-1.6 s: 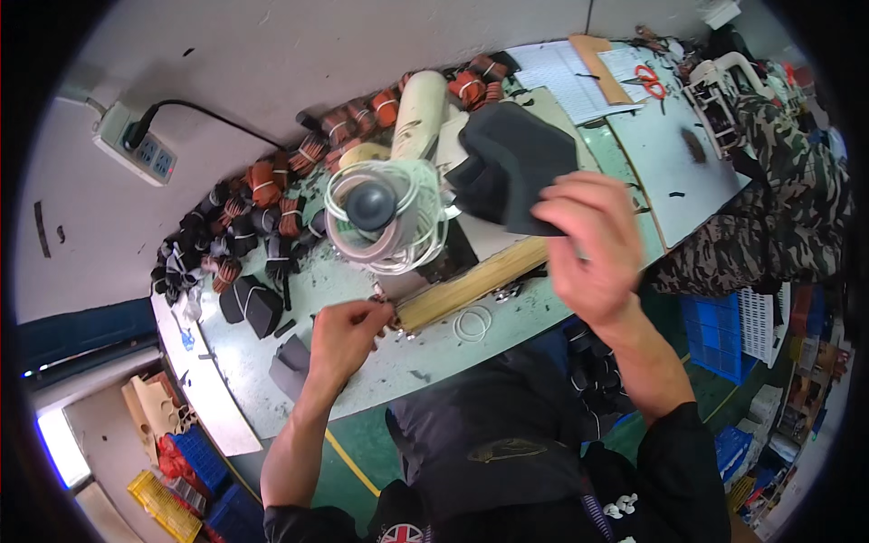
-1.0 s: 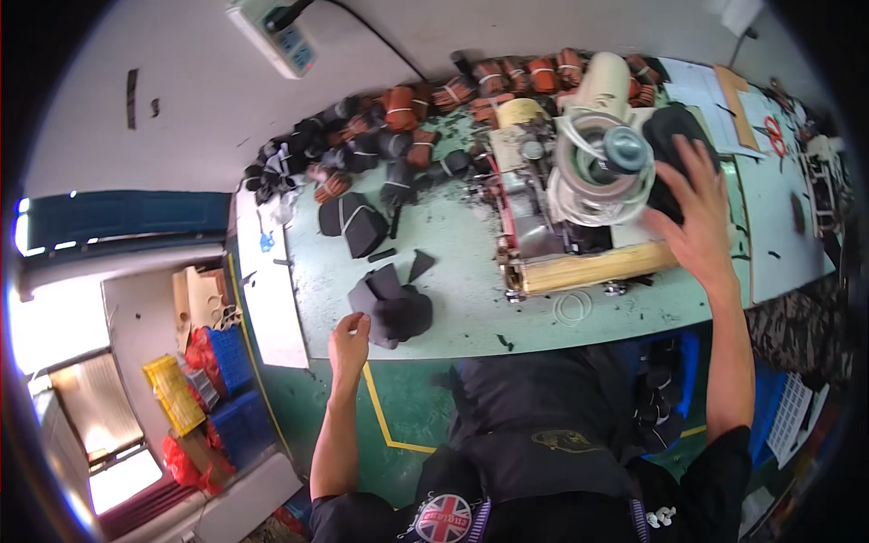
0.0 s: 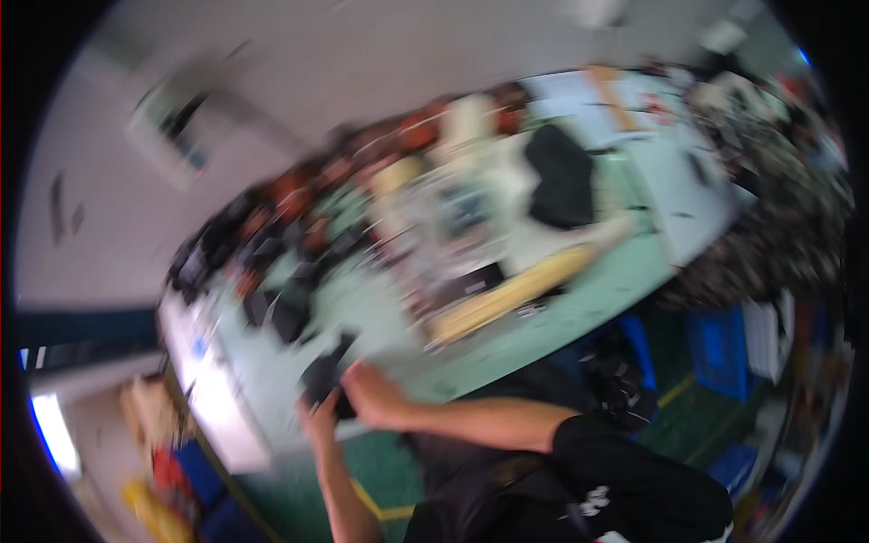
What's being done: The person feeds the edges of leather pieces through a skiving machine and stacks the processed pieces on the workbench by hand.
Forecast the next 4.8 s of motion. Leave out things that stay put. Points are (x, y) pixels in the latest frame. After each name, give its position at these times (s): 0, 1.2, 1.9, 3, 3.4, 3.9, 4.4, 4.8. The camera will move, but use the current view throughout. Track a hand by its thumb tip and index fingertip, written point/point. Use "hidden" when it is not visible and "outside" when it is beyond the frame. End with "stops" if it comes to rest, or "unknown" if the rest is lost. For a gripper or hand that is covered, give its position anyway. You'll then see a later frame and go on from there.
stack of curved black leather pieces: (330, 380) (598, 427) (487, 369) (495, 331) (501, 330) (512, 321) stops
left hand: (332, 392)/(313, 384) (347, 436)/(347, 336) (437, 338)/(432, 314) (431, 302)/(418, 297) (433, 303)/(421, 292) (439, 305)/(425, 301) (441, 301)/(429, 295) (441, 301)/(430, 295)
right hand: (358, 401)/(353, 384) (411, 379)/(390, 368) (481, 374)/(470, 345) (499, 341)/(484, 319) (503, 343)/(491, 314) (511, 343)/(498, 310) (516, 347)/(504, 314) (516, 351)/(503, 314)

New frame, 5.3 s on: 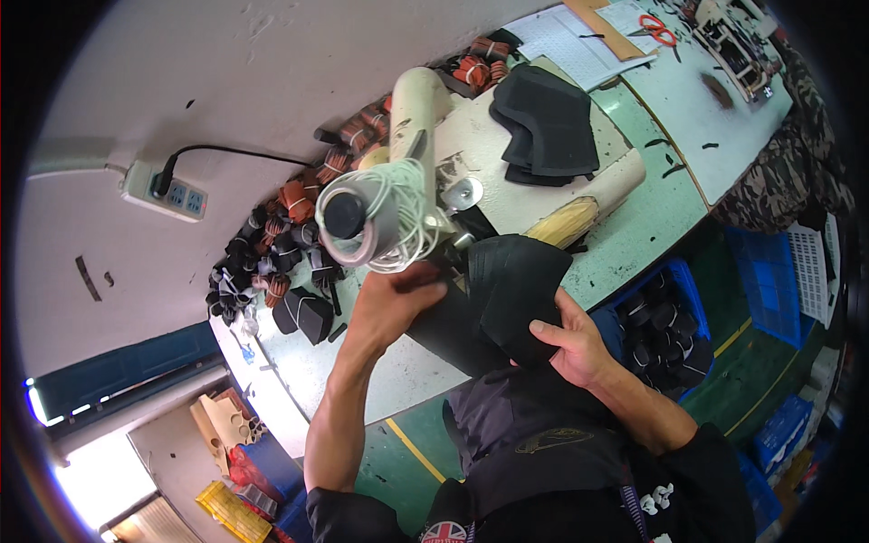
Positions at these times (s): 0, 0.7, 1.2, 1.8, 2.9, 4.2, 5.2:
stack of curved black leather pieces: (497, 304) (501, 302) (511, 301) (517, 330) (472, 386) (480, 314) (473, 328)
left hand: (440, 283)/(436, 271) (441, 280)/(434, 280) (439, 283)/(431, 278) (509, 367)/(480, 332) (453, 383)/(442, 354) (451, 274)/(448, 271) (440, 271)/(436, 278)
right hand: (532, 326)/(523, 280) (540, 324)/(532, 279) (546, 331)/(537, 282) (518, 358)/(504, 319) (492, 382)/(489, 341) (524, 272)/(509, 258) (554, 274)/(527, 264)

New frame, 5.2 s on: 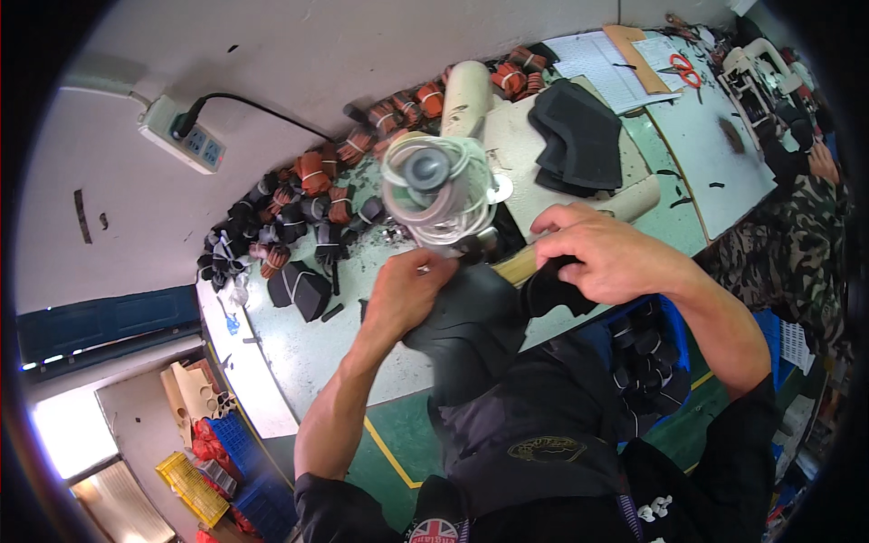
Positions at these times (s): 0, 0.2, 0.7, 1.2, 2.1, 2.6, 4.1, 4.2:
stack of curved black leather pieces: (478, 323) (481, 316) (481, 313) (480, 315) (483, 316) (482, 315) (499, 287) (499, 286)
left hand: (451, 263)/(444, 271) (462, 267)/(459, 272) (466, 274)/(464, 269) (464, 278)/(462, 271) (463, 271)/(458, 266) (459, 276)/(456, 272) (452, 278)/(449, 270) (451, 276)/(446, 269)
right hand: (564, 278)/(539, 266) (544, 260)/(533, 243) (543, 260)/(525, 240) (544, 264)/(527, 238) (546, 267)/(523, 248) (543, 267)/(523, 245) (558, 271)/(534, 246) (563, 268)/(537, 244)

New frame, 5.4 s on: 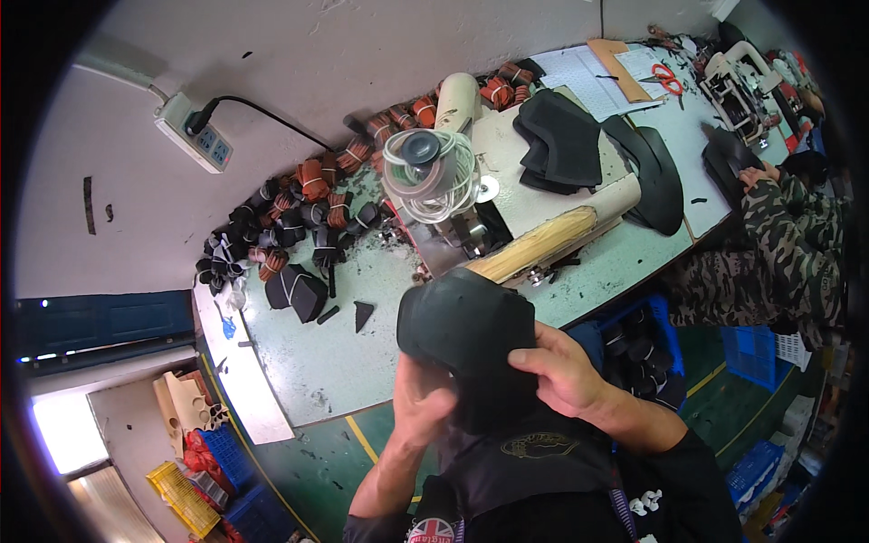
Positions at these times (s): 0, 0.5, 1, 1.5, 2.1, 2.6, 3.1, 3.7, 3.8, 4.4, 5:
stack of curved black leather pieces: (470, 339) (458, 361) (460, 336) (455, 320) (470, 301) (475, 304) (479, 297) (484, 296) (483, 300) (488, 296) (491, 301)
left hand: (458, 386)/(432, 302) (474, 385)/(413, 280) (439, 288)/(437, 275) (444, 261)/(432, 263) (444, 259)/(432, 261) (448, 259)/(436, 257) (442, 262)/(437, 259) (442, 264)/(437, 258) (446, 260)/(436, 258) (443, 264)/(437, 260) (442, 268)/(435, 263)
right hand: (508, 359)/(484, 323) (483, 357)/(452, 340) (470, 320)/(464, 304) (480, 305)/(473, 292) (491, 305)/(489, 284) (498, 306)/(499, 284) (502, 301)/(505, 279) (508, 304)/(510, 287) (506, 304)/(507, 290) (512, 308)/(515, 292) (519, 314)/(518, 294)

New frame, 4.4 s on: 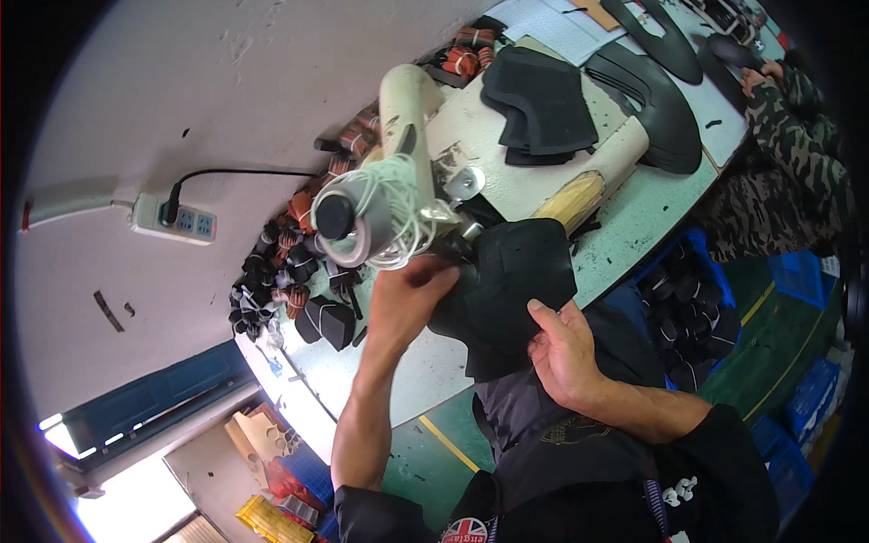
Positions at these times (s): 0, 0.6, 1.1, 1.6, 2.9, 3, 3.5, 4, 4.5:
stack of curved black leather pieces: (505, 295) (510, 299) (510, 297) (514, 296) (553, 363) (548, 357) (523, 441) (506, 413) (468, 352)
left hand: (451, 272)/(446, 266) (452, 275)/(445, 269) (453, 268)/(443, 269) (450, 282)/(441, 270) (529, 415)/(552, 409) (514, 414)/(525, 400) (512, 447)/(519, 417) (487, 417)/(483, 398) (464, 369)/(450, 344)
right hand: (532, 305)/(534, 284) (541, 309)/(537, 286) (545, 309)/(538, 283) (546, 311)/(535, 285) (546, 346)/(518, 333) (537, 362)/(511, 344) (538, 429)/(520, 412) (516, 408)/(504, 373) (501, 353)/(496, 314)

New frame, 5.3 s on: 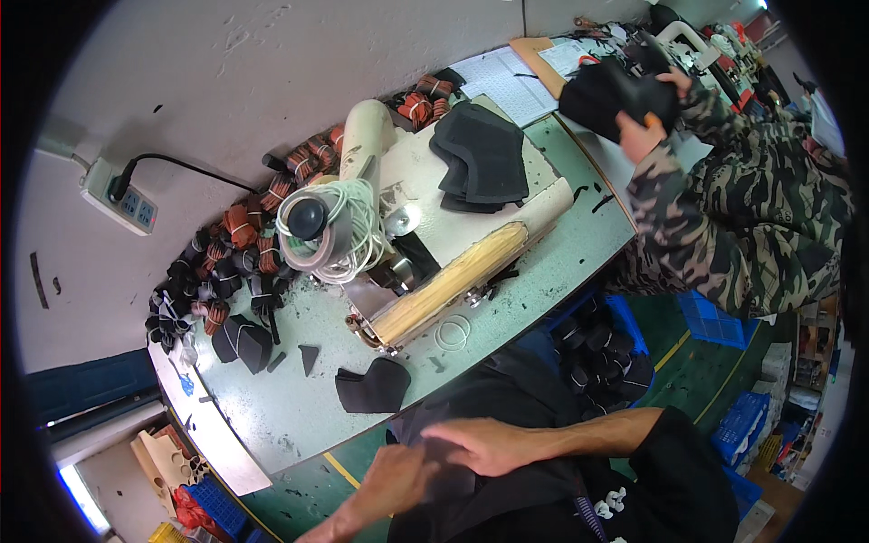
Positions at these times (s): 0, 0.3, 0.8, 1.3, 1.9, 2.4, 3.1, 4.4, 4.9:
stack of curved black leather pieces: (445, 468) (399, 365) (370, 341) (386, 344) (373, 348) (393, 350) (397, 361) (390, 360) (387, 358)
single black leather piece: hidden hidden hidden (479, 235) (478, 164) (478, 164) hidden hidden hidden
single black leather piece: hidden hidden hidden hidden hidden (438, 275) (478, 164) hidden hidden
left hand: (428, 466)/(419, 446) (387, 362)/(382, 331) (373, 312)/(366, 309) (393, 320)/(389, 306) (384, 319)/(375, 314) (387, 300)/(378, 280) (391, 351)/(380, 338) (387, 336)/(386, 321) (382, 333)/(378, 321)
right hand: (446, 453)/(426, 425) (414, 345)/(417, 328) (447, 296)/(450, 279) (499, 240)/(497, 211) (453, 299)/(443, 289) (449, 271)/(448, 232) (472, 282)/(454, 276) (422, 346)/(416, 318) (416, 338)/(419, 329)

